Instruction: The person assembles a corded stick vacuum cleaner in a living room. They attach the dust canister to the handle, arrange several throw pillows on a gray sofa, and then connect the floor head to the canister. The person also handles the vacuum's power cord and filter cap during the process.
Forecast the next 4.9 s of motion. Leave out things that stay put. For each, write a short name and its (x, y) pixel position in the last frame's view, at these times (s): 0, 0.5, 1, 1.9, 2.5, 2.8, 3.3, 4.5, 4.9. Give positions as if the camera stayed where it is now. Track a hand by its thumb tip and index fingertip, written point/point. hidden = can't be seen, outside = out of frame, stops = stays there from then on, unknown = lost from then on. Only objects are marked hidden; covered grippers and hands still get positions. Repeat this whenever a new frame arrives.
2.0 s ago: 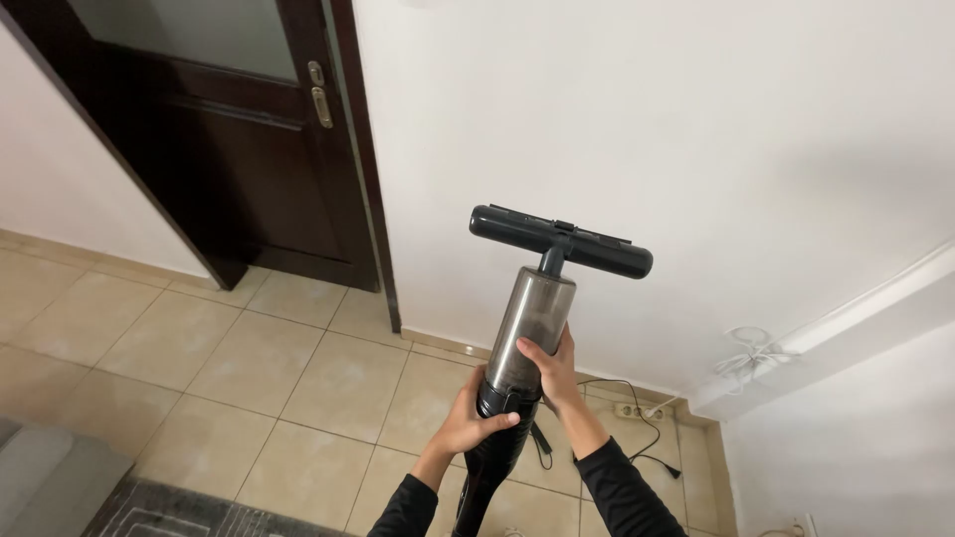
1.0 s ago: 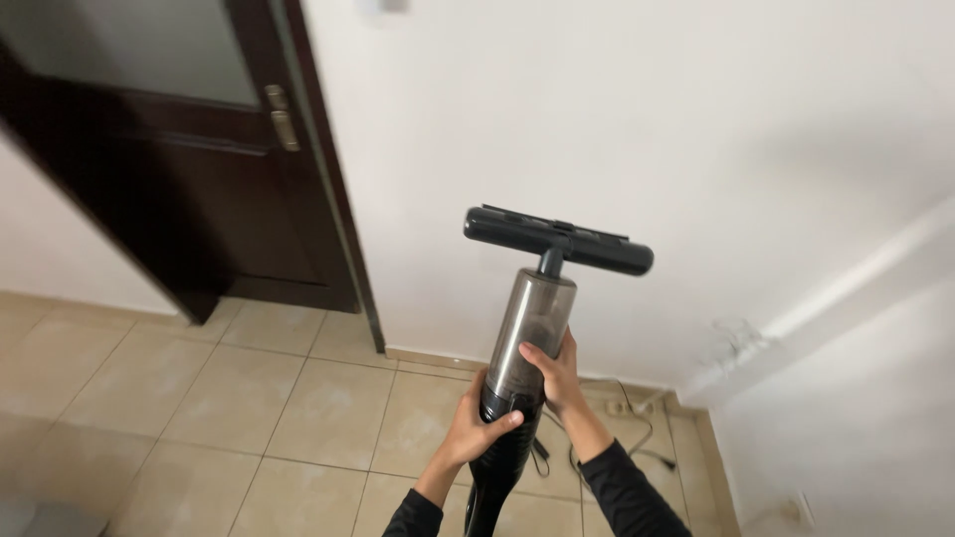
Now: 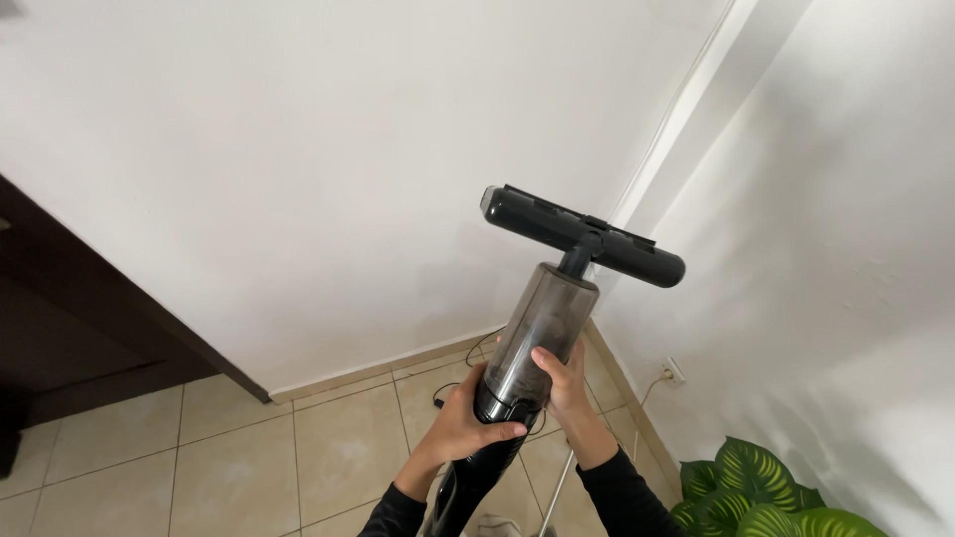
black stick vacuum cleaner: (522, 376) (515, 366) (483, 376) (476, 388) (462, 362) (454, 351) (449, 357) (450, 365) (455, 355)
left hand: (526, 432)/(498, 364) (510, 425)/(494, 350) (484, 434)/(459, 355) (474, 462)/(465, 370) (429, 407)/(459, 367) (419, 382)/(468, 349) (411, 390)/(465, 350) (424, 415)/(456, 361) (443, 404)/(462, 362)
right hand: (534, 352)/(528, 318) (526, 350)/(523, 305) (499, 370)/(494, 310) (461, 394)/(503, 313) (443, 355)/(493, 286) (436, 334)/(488, 266) (426, 344)/(482, 273) (430, 357)/(467, 282) (444, 351)/(462, 284)

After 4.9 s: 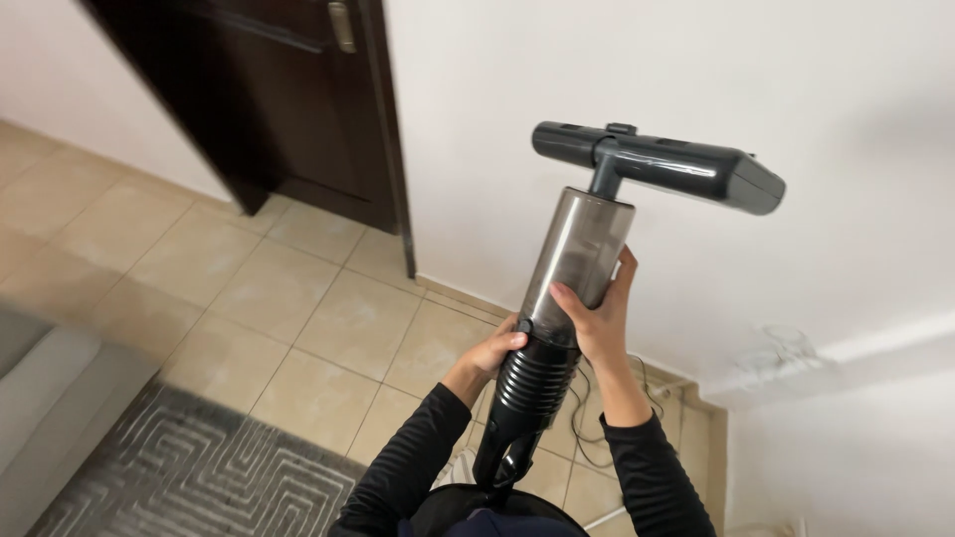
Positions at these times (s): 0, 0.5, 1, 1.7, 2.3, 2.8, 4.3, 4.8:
black stick vacuum cleaner: (558, 303) (530, 315) (518, 320) (473, 355) (185, 528) outside outside hidden
left hand: (521, 336)/(556, 318) (507, 354)/(523, 320) (503, 368)/(510, 326) (439, 407)/(471, 344) outside/(214, 487) outside unknown
right hand: (555, 286)/(608, 242) (535, 308)/(561, 252) (516, 326)/(535, 266) (467, 370)/(514, 313) outside/(241, 493) outside unknown

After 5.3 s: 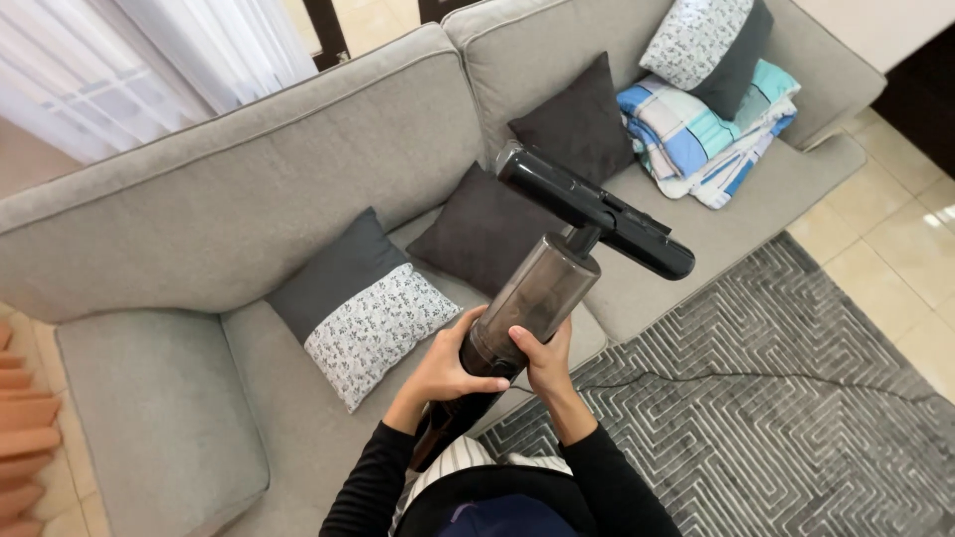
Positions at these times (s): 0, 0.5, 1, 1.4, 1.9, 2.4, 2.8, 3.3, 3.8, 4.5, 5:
black stick vacuum cleaner: (507, 328) (545, 315) (638, 283) (676, 265) (657, 252) (646, 275) (627, 291) (605, 295) (593, 284) (581, 280) (581, 280)
left hand: (504, 386)/(489, 308) (528, 362)/(526, 306) (626, 321)/(608, 281) (671, 296)/(647, 274) (649, 283)/(629, 258) (642, 292)/(625, 276) (622, 302)/(604, 295) (604, 309)/(577, 298) (511, 309)/(481, 308) (347, 348)/(320, 356) (325, 336)/(312, 345)
right hand: (516, 327)/(531, 294) (549, 315)/(569, 294) (646, 280)/(660, 273) (677, 263)/(686, 262) (657, 251)/(671, 253) (653, 267)/(672, 275) (632, 280)/(653, 295) (607, 286)/(612, 303) (585, 269)/(602, 264) (419, 292)/(437, 272) (384, 297)/(410, 291)

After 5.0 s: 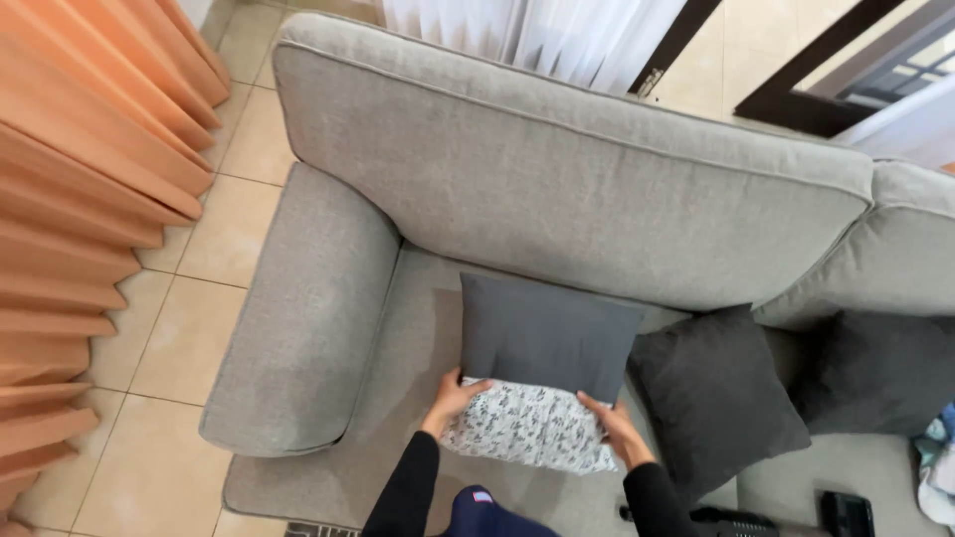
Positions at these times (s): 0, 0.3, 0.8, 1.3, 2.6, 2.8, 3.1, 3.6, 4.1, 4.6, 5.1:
gray and white floral pillow: (540, 373) (494, 299) (465, 272) (465, 292) (463, 277) stops
dark charcoal pillow: (716, 400) (716, 400) (716, 400) (716, 400) (736, 401) (791, 418) (856, 432) (620, 453) (584, 449) (679, 440) (673, 302)
left hand: (490, 381)/(464, 365) (431, 320)/(409, 292) (443, 301)/(397, 266) (411, 305)/(397, 296) (620, 438)/(595, 403) (647, 421)/(616, 383) (702, 392)/(659, 341) (532, 468)/(527, 438) (504, 445)/(498, 430) (602, 445)/(600, 427) (632, 326)/(599, 288)
right hand: (579, 398)/(597, 396) (541, 345)/(558, 330) (502, 320)/(534, 294) (534, 317)/(550, 293) (739, 417)/(729, 423) (800, 438)/(782, 433) (893, 525)/(897, 476) (708, 491)/(684, 476) (652, 518)/(644, 503) (733, 493)/(736, 476) (730, 359)/(750, 337)

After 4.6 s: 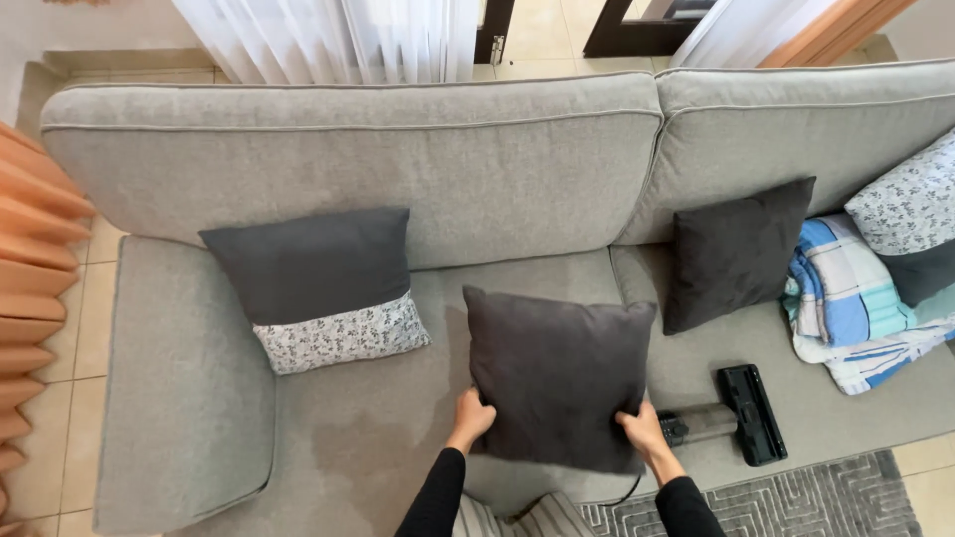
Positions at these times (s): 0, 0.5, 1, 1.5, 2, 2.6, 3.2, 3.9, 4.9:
dark charcoal pillow: (558, 380) (531, 255) (530, 253) (513, 263) (493, 245) stops
dark charcoal pillow: (736, 254) (736, 254) (736, 254) (736, 254) (736, 254) (736, 254) (752, 253) (857, 303) (428, 467)
left hand: (487, 404)/(486, 389) (496, 288)/(459, 260) (495, 252)/(476, 241) (498, 301)/(501, 258) (524, 398)/(526, 365) (645, 384)/(638, 362) (624, 363)/(612, 342) (648, 345)/(635, 324) (353, 497)/(345, 463)
right hand: (618, 414)/(621, 398) (589, 294)/(608, 269) (577, 262)/(589, 250) (551, 323)/(557, 278) (652, 412)/(672, 396) (704, 340)/(705, 338) (713, 296)/(706, 303) (810, 343)/(827, 320) (541, 410)/(520, 402)

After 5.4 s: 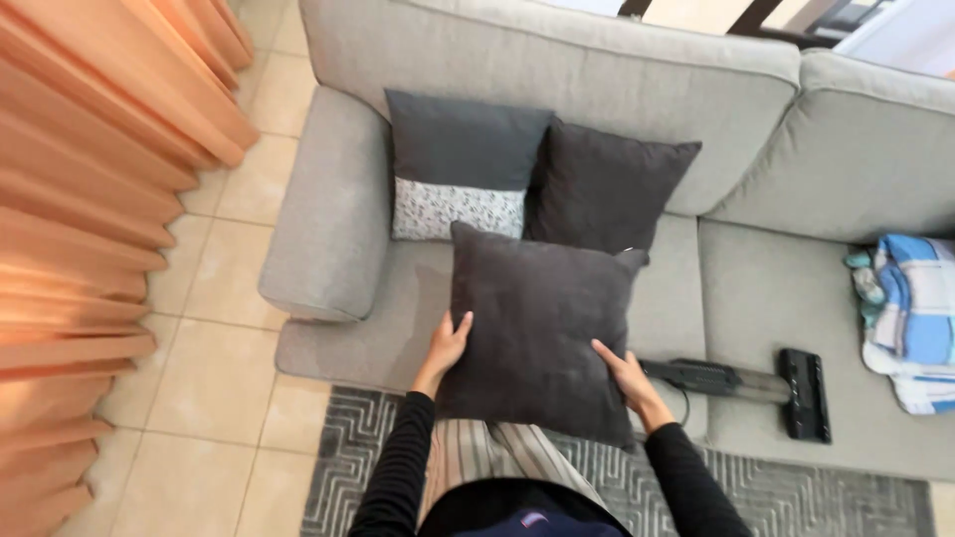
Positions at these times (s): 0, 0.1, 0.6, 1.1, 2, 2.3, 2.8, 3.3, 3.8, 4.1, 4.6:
dark charcoal pillow: (540, 331) (537, 299) (431, 255) (424, 262) (431, 248) (455, 263) stops
left hand: (468, 311)/(455, 300) (461, 291)/(453, 277) (387, 266)/(372, 245) (390, 238)/(366, 227) (472, 314)/(474, 281) (565, 447)/(578, 419) (728, 504)/(738, 478) (917, 456)/(918, 428) (928, 404)/(902, 383) outside/(935, 390) (918, 446)/(887, 427)
right hand: (599, 340)/(588, 342) (589, 325)/(585, 325) (479, 283)/(506, 264) (466, 261)/(500, 260) (587, 461)/(601, 460) outside outside outside outside outside outside

